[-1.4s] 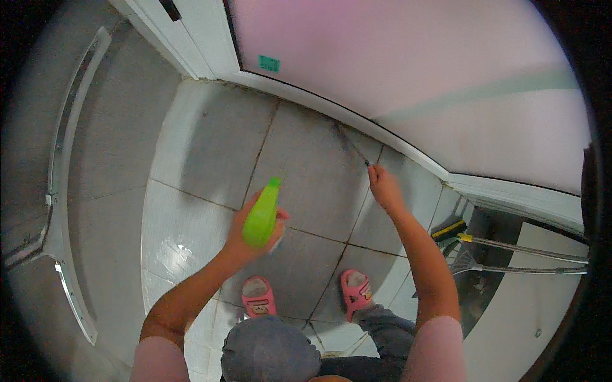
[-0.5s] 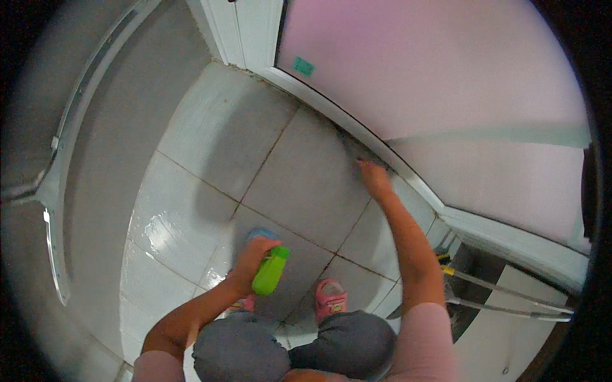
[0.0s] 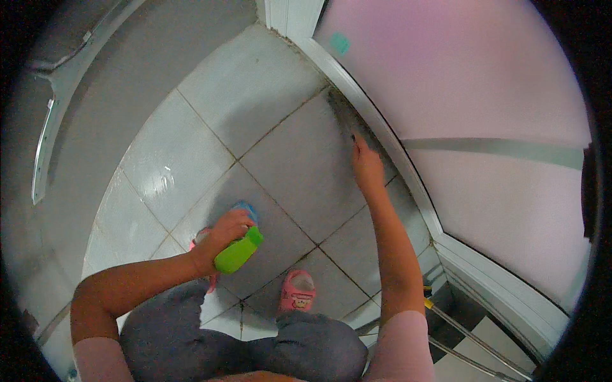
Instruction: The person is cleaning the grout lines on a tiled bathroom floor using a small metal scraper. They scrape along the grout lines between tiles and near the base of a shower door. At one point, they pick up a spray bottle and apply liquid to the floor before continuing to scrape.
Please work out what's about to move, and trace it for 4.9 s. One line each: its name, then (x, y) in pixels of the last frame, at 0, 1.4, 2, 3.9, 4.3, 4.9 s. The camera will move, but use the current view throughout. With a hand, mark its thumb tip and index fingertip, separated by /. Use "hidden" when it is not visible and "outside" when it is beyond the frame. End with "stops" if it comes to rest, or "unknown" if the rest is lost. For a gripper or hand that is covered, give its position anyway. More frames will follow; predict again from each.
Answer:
spray bottle with green trigger head: (240, 241) (266, 261) (275, 261) (272, 257) stops
thin black-handled grout scraper: (346, 122) (349, 123) (327, 79) (319, 69) (370, 154) (324, 109)
left hand: (248, 251)/(253, 232) (274, 259)/(270, 251) stops
right hand: (355, 148)/(356, 136) (354, 148)/(357, 150) (333, 98)/(336, 99) (330, 87)/(330, 80) (378, 172)/(379, 159) (336, 135)/(339, 120)

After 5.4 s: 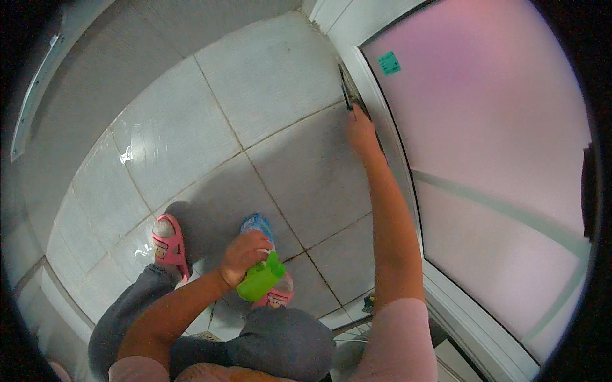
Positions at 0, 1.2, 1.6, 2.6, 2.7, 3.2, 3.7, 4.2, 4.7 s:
spray bottle with green trigger head: (259, 261) (244, 254) (243, 241) (230, 248) stops
thin black-handled grout scraper: (346, 94) (387, 216) (378, 183) (318, 282) (312, 282) (320, 274) (377, 206) (336, 227) (347, 231)
left hand: (264, 264)/(265, 257) (264, 264)/(262, 254) (267, 265)/(272, 244) (356, 150)/(369, 142) (351, 149)/(366, 142) (353, 149)/(367, 144) (253, 211)/(271, 203) (241, 274)/(290, 256) (253, 272)/(271, 263)
right hand: (352, 119)/(355, 108) (386, 235)/(389, 227) (380, 202)/(381, 196) (321, 306)/(323, 300) (316, 308)/(318, 302) (323, 301)/(325, 296) (378, 226)/(375, 229) (328, 247)/(326, 246) (334, 241)/(325, 246)

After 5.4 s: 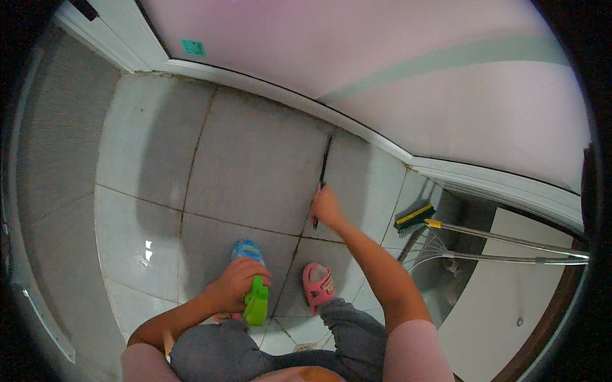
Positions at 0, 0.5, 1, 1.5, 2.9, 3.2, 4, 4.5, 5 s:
thin black-handled grout scraper: (323, 173) (326, 174) (318, 188) (317, 191) (219, 163) (193, 198) (180, 227) (186, 224) (189, 208)
left hand: (258, 296)/(267, 284) (261, 294)/(263, 284) (262, 294)/(264, 282) (262, 293)/(265, 282) (205, 299)/(202, 276) (195, 243)/(185, 229) (176, 249)/(177, 249) (184, 246)/(183, 247) (184, 230)/(182, 231)
right hand: (311, 203)/(317, 200) (316, 207)/(320, 207) (309, 218)/(316, 214) (302, 217)/(307, 221) (217, 176)/(227, 177) (190, 216)/(203, 219) (335, 254)/(333, 260) (347, 265)/(343, 269) (344, 265)/(340, 268)

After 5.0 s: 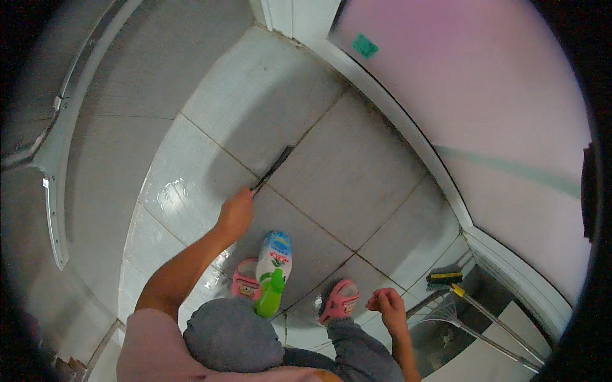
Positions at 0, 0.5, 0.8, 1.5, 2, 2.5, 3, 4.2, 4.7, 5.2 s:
thin black-handled grout scraper: (266, 178) (281, 153) (286, 150) (285, 155) (278, 164) (261, 174) (232, 219) (290, 195) (277, 171) (220, 136)
left hand: (250, 196)/(247, 196) (267, 171)/(262, 171) (271, 169)/(265, 167) (271, 174)/(265, 171) (263, 186)/(258, 179) (248, 194)/(241, 192) (221, 236)/(215, 238) (211, 260)/(212, 257) (219, 288)/(221, 284) (219, 291)/(221, 289)
right hand: (381, 292)/(375, 293) (381, 292)/(377, 293) (382, 294)/(377, 293) (384, 297)/(380, 296) (380, 298)/(377, 297) (377, 296)/(374, 296) (379, 297)/(375, 295) (318, 217)/(318, 206) (302, 198)/(304, 188) (244, 153)/(245, 147)

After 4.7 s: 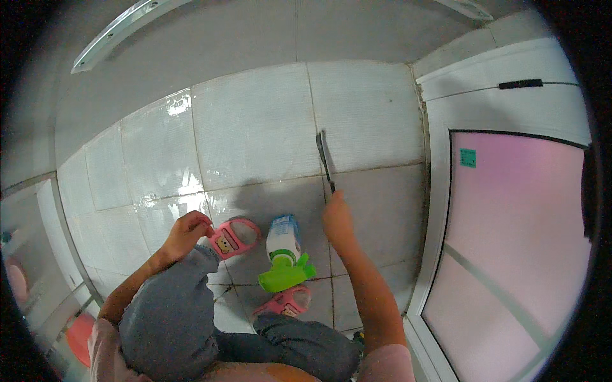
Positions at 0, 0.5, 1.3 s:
thin black-handled grout scraper: (327, 172) (314, 109) (336, 256)
right hand: (329, 207)/(335, 201) (320, 139)/(323, 135) (338, 281)/(342, 277)

